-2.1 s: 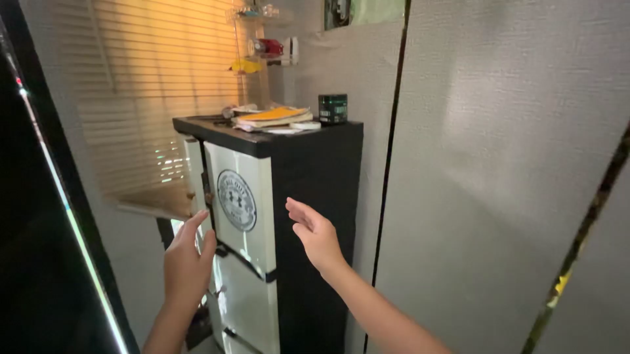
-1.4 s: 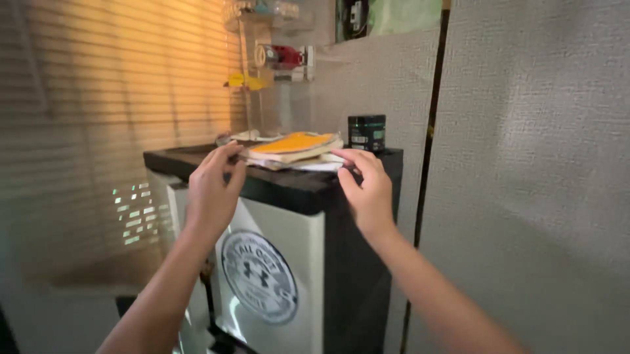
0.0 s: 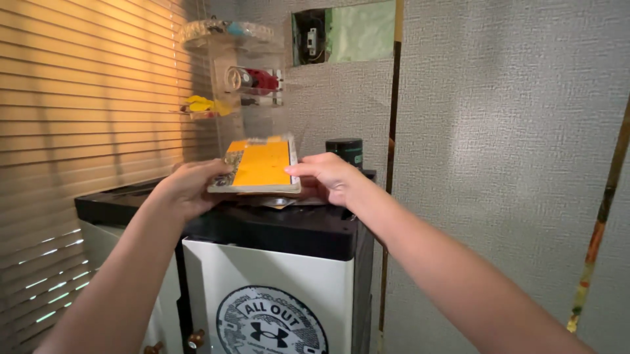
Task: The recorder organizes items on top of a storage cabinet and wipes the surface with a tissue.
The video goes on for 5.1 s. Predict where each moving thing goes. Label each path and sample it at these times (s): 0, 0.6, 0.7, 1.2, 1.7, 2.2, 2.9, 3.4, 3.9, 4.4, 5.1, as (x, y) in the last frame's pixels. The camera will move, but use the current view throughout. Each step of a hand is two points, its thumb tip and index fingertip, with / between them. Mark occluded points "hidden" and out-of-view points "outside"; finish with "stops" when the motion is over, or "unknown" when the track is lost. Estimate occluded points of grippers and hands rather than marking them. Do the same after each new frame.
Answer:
yellow patterned book: (260, 165) (250, 115) (244, 114) (241, 183) (199, 195) (196, 196) (229, 172) (206, 168) (211, 162) (217, 169) (213, 166)
white tape roll: (320, 183) (320, 183) (320, 183) (314, 175) (308, 168) (302, 161) (264, 153) (190, 159) (192, 154) (200, 163) (196, 160)
brown envelope with white label: (266, 200) (266, 200) (266, 200) (266, 200) (266, 200) (266, 200) (266, 200) (266, 200) (262, 194) (279, 173) (272, 153)
left hand: (226, 164)/(231, 166) (168, 133)/(225, 144) (160, 133)/(223, 146) (221, 177)/(228, 173) (169, 197)/(131, 177) (165, 196)/(140, 173) (198, 162)/(193, 144) (180, 166)/(145, 157) (178, 160)/(179, 161) (185, 171)/(166, 155) (178, 169)/(171, 155)
right hand: (290, 170)/(286, 167) (298, 139)/(297, 129) (297, 138)/(298, 128) (289, 154)/(284, 135) (271, 199)/(276, 191) (303, 165)/(298, 151) (284, 173)/(274, 162) (279, 171)/(278, 164) (282, 209)/(273, 194) (294, 168)/(289, 159) (331, 135)/(331, 135)

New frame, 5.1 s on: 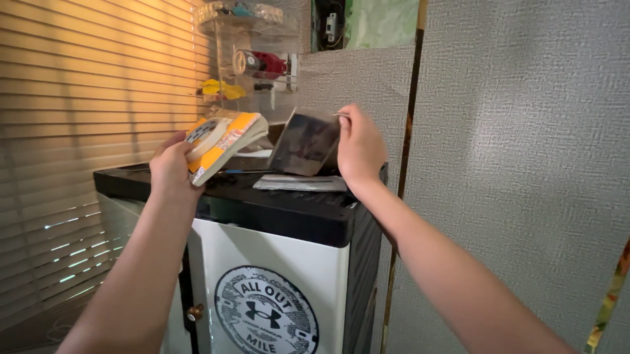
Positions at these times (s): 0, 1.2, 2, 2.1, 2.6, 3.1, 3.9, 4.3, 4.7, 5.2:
yellow patterned book: (224, 144) (236, 157) (255, 184) (255, 184) (260, 169) (274, 156) (255, 171) (279, 176) (274, 173) (257, 187)
white tape roll: (207, 136) (222, 145) hidden hidden hidden hidden hidden hidden hidden hidden
brown envelope with white label: (279, 131) (316, 88) (244, 147) (247, 150) (250, 139) (259, 135) (237, 135) (243, 141) (238, 142) (238, 144)
dark glossy card: (306, 145) (300, 180) (300, 180) (300, 180) (293, 175) (289, 168) hidden hidden hidden hidden
white folded papers: (300, 184) (300, 184) (300, 184) (300, 184) (300, 184) (300, 184) (300, 184) (300, 184) (300, 184) (315, 181)
left hand: (190, 144)/(184, 130) (208, 145)/(207, 129) (216, 149)/(164, 124) (217, 149)/(162, 124) (213, 140)/(208, 141) (225, 141)/(230, 139) (199, 135)/(207, 129) (214, 138)/(199, 116) (205, 138)/(191, 125) (212, 140)/(184, 110)
right hand: (343, 116)/(343, 116) (355, 122)/(362, 104) (312, 160)/(309, 150) (304, 186)/(302, 174) (303, 163)/(305, 158) (305, 153)/(303, 150) (299, 177)/(299, 160) (307, 192)/(305, 177) (319, 172)/(333, 179) (331, 183)/(339, 172)

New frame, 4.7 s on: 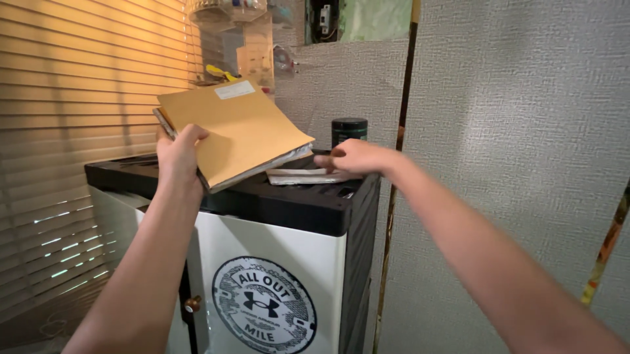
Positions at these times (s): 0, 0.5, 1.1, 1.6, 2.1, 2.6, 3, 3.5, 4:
yellow patterned book: (271, 165) (254, 180) (266, 162) (264, 160) (269, 138) (283, 133) (279, 131) (266, 157) hidden
brown envelope with white label: (236, 132) (235, 134) (214, 125) (218, 127) (220, 108) (240, 105) (238, 105) (251, 112) (249, 110)
white folded papers: (310, 177) (315, 171) (327, 118) (327, 88) (317, 84) (305, 102) (305, 104) (293, 141) hidden
left hand: (201, 130)/(186, 116) (208, 132)/(179, 101) (190, 134)/(137, 112) (190, 133)/(165, 120) (192, 125)/(196, 119) (211, 119)/(213, 113) (210, 118)/(216, 112) (215, 118)/(224, 115) (225, 115)/(186, 79)
right hand: (316, 164)/(330, 172) (328, 175)/(336, 164) (338, 128)/(340, 120) (341, 102)/(358, 91) (324, 107)/(340, 92) (306, 93)/(291, 87) (300, 114)/(295, 106) (308, 105)/(288, 111) (291, 140)/(286, 129)

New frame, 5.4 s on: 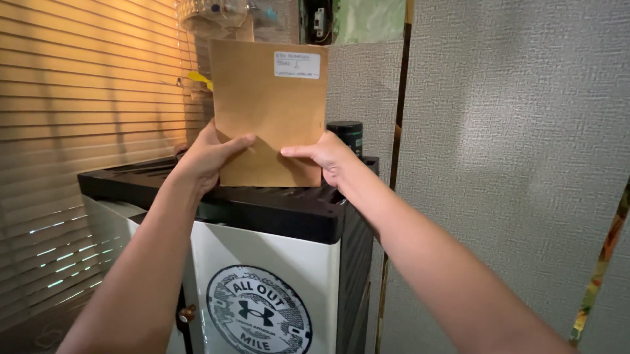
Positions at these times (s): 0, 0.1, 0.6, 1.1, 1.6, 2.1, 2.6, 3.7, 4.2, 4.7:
brown envelope with white label: (270, 114) (270, 114) (273, 118) (296, 110) (418, 119) (599, 232) outside hidden hidden hidden
left hand: (250, 134)/(244, 115) (251, 137)/(246, 116) (252, 138)/(250, 122) (274, 123)/(243, 86) (394, 126)/(362, 79) (560, 233)/(518, 177) outside unknown
right hand: (284, 152)/(282, 133) (285, 151)/(283, 134) (288, 151)/(287, 137) (313, 133)/(327, 109) (446, 149)/(496, 102) outside outside unknown

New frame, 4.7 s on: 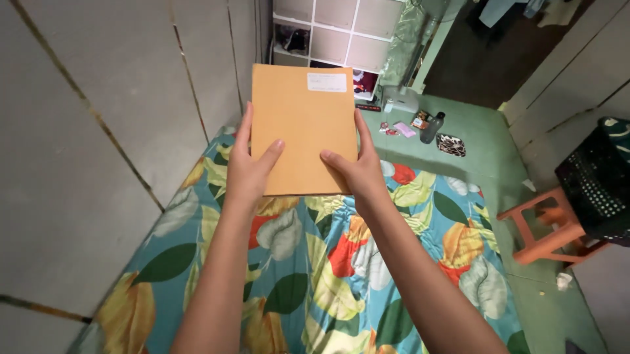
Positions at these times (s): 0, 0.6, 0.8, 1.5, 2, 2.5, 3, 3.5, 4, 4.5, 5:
brown envelope with white label: (303, 131) (349, 78) (366, 65) (363, 55) (356, 23) (358, 19) (357, 10) (345, 14) (339, 6) (338, 14) (330, 23)
left hand: (282, 142)/(251, 103) (338, 82)/(313, 57) (357, 74)/(332, 50) (352, 57)/(334, 39) (348, 27)/(330, 11) (352, 21)/(333, 8) (353, 13)/(333, 4) (340, 14)/(322, 5) (332, 7)/outside (332, 16)/(316, 9) (325, 30)/(311, 23)
right hand: (323, 155)/(355, 110) (367, 91)/(384, 60) (382, 77)/(397, 46) (378, 63)/(390, 41) (371, 27)/(381, 13) (371, 24)/(372, 10) (369, 15)/outside (359, 20)/(359, 7) (355, 13)/(359, 1) (354, 20)/(358, 11) (345, 25)/(348, 15)

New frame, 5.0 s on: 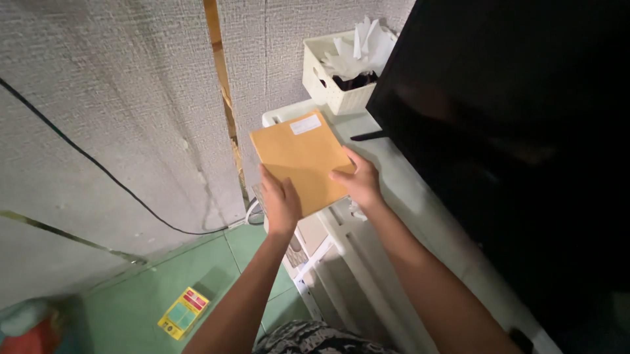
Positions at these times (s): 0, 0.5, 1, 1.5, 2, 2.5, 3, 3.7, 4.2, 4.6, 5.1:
brown envelope with white label: (303, 163) (293, 130) (291, 107) (318, 127) stops
white tissue: (362, 51) (362, 51) (362, 51) (362, 51) (362, 51) (362, 51) (548, 203) outside (138, 64) outside outside
left hand: (288, 181)/(261, 164) (279, 141)/(256, 125) (274, 130)/(256, 116) (281, 129)/(273, 119) (297, 109)/(295, 97) (304, 103)/(303, 86) (458, 199)/(469, 186) outside (122, 102)/(102, 84) (223, 6)/(220, 10) outside
right hand: (330, 173)/(342, 147) (314, 130)/(309, 120) (300, 115)/(295, 104) (325, 125)/(322, 114) (333, 101)/(345, 75) (332, 108)/(348, 81) (513, 217)/(539, 218) outside (144, 96)/(138, 92) (245, 3)/(244, 7) outside

